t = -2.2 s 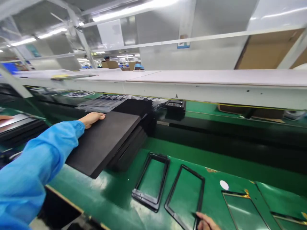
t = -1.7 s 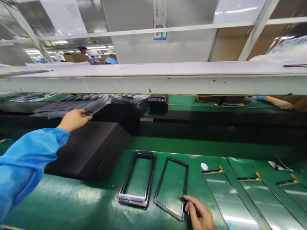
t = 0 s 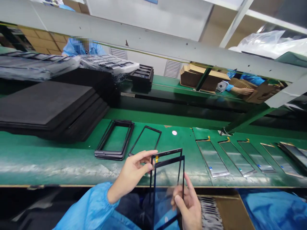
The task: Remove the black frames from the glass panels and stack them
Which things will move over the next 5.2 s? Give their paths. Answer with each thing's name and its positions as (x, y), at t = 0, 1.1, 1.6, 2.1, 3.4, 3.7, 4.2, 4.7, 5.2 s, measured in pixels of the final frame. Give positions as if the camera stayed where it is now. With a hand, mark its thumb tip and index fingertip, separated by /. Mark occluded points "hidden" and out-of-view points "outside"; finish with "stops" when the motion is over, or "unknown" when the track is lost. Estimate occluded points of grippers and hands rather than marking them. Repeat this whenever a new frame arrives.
black plastic frame: (166, 185) (163, 187) (165, 190) (166, 193) (162, 205) (164, 203) (159, 188) (159, 189) (158, 197)
glass touch panel: (169, 194) (168, 196) (169, 190) (166, 191) (165, 202) (166, 201) (161, 187) (161, 187) (159, 196)
left hand: (154, 165)/(156, 153) (152, 166)/(155, 153) (153, 168)/(156, 155) (153, 168)/(155, 154) (150, 177)/(152, 167) (159, 188)/(167, 165) (148, 169)/(145, 161) (146, 167)/(143, 156) (162, 177)/(169, 177)
right hand: (177, 193)/(186, 173) (178, 194)/(184, 175) (179, 191)/(187, 174) (176, 192)/(184, 173) (185, 174)/(182, 173) (170, 177)/(170, 167) (192, 172)/(186, 179) (192, 176)/(185, 172) (183, 182)/(180, 177)

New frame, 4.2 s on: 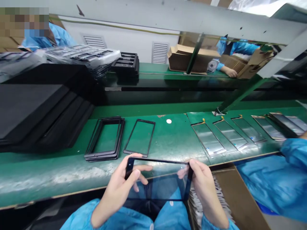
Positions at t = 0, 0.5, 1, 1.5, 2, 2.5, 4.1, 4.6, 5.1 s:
black plastic frame: (157, 180) (158, 180) (158, 188) (156, 190) (161, 192) (160, 180) outside stops
black plastic frame: (140, 138) (140, 138) (140, 138) (140, 138) (140, 138) (140, 138) (140, 138) (137, 140) (149, 152)
glass touch panel: (157, 180) (158, 180) (158, 188) (156, 190) (161, 192) (160, 180) outside stops
glass touch panel: (208, 139) (208, 139) (208, 139) (208, 139) (208, 139) (208, 139) (208, 139) (198, 155) (194, 160)
left hand: (141, 165)/(139, 156) (139, 163)/(136, 151) (158, 169)/(165, 167) (154, 164)/(160, 162) (153, 170)/(157, 158) (144, 162)/(142, 154) outside (144, 121)/(142, 118) (139, 135)/(140, 125)
right hand: (189, 159)/(183, 166) (188, 162)/(182, 159) (180, 171)/(177, 165) (184, 162)/(174, 162) (180, 162)/(172, 169) (197, 158)/(185, 154) unknown

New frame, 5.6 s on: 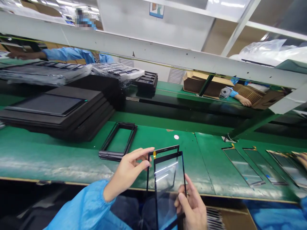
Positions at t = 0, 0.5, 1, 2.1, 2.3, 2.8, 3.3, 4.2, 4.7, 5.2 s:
black plastic frame: (163, 182) (162, 174) (167, 190) (165, 198) (161, 204) (163, 206) (156, 188) (160, 197) (153, 203) (157, 205)
glass touch panel: (170, 194) (169, 193) (167, 187) (167, 191) (168, 196) (168, 200) (160, 183) (161, 192) (154, 198) (161, 200)
left hand: (150, 160)/(154, 149) (150, 164)/(155, 151) (153, 167)/(155, 153) (153, 173)/(155, 160) (151, 178)/(154, 166) (157, 189)/(165, 171) (145, 168)/(145, 160) (156, 176)/(163, 172) (164, 179)/(172, 177) (158, 173)/(161, 166)
right hand: (181, 191)/(186, 176) (180, 192)/(185, 178) (178, 190)/(185, 176) (186, 182)/(187, 168) (184, 174)/(180, 169) (169, 180)/(169, 167) (188, 174)/(181, 180) (184, 184)/(182, 179) (175, 184)/(169, 173) (184, 177)/(177, 188)

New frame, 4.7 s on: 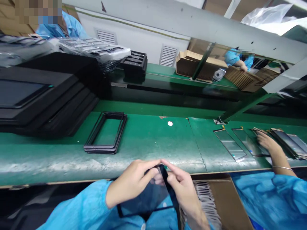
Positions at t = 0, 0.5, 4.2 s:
black plastic frame: (148, 192) (153, 193) (25, 71)
glass touch panel: (148, 192) (153, 193) (25, 71)
glass touch panel: (230, 144) (230, 144) (198, 184)
left hand: (158, 169)/(166, 166) (151, 164)/(154, 155) (144, 141)/(145, 132)
right hand: (169, 172)/(163, 161) (179, 164)/(172, 176) (209, 174)/(210, 166)

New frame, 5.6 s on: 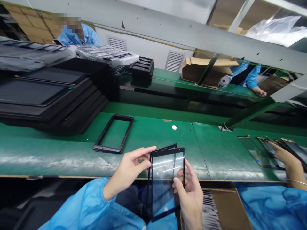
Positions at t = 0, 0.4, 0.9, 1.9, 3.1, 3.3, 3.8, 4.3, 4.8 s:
black plastic frame: (162, 180) (165, 185) (165, 183) (161, 194) (156, 181) (157, 182) (153, 189) (155, 194) (158, 192)
glass touch panel: (168, 184) (167, 185) (166, 184) (161, 194) (156, 181) (157, 182) (153, 189) (155, 194) (158, 192)
left hand: (153, 162)/(156, 148) (154, 163)/(157, 149) (153, 161)/(154, 147) (151, 167)/(155, 158) (146, 159)/(143, 152) (146, 160)/(144, 144) (164, 175)/(171, 169) (156, 166)/(157, 163) (154, 169)/(158, 163)
right hand: (175, 175)/(185, 161) (174, 175)/(184, 160) (173, 174)/(182, 160) (184, 165)/(179, 165) (192, 169)/(184, 167) (186, 171)/(183, 166) (174, 177)/(170, 168) (184, 164)/(175, 165) (181, 167)/(171, 173)

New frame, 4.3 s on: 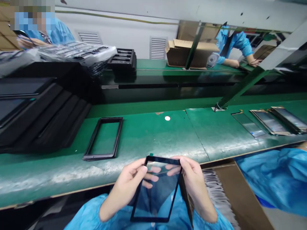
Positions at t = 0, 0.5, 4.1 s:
black plastic frame: (157, 189) (160, 187) (33, 64)
glass touch panel: (157, 189) (160, 187) (33, 64)
right hand: (179, 156)/(171, 158) (176, 159)/(167, 167) unknown

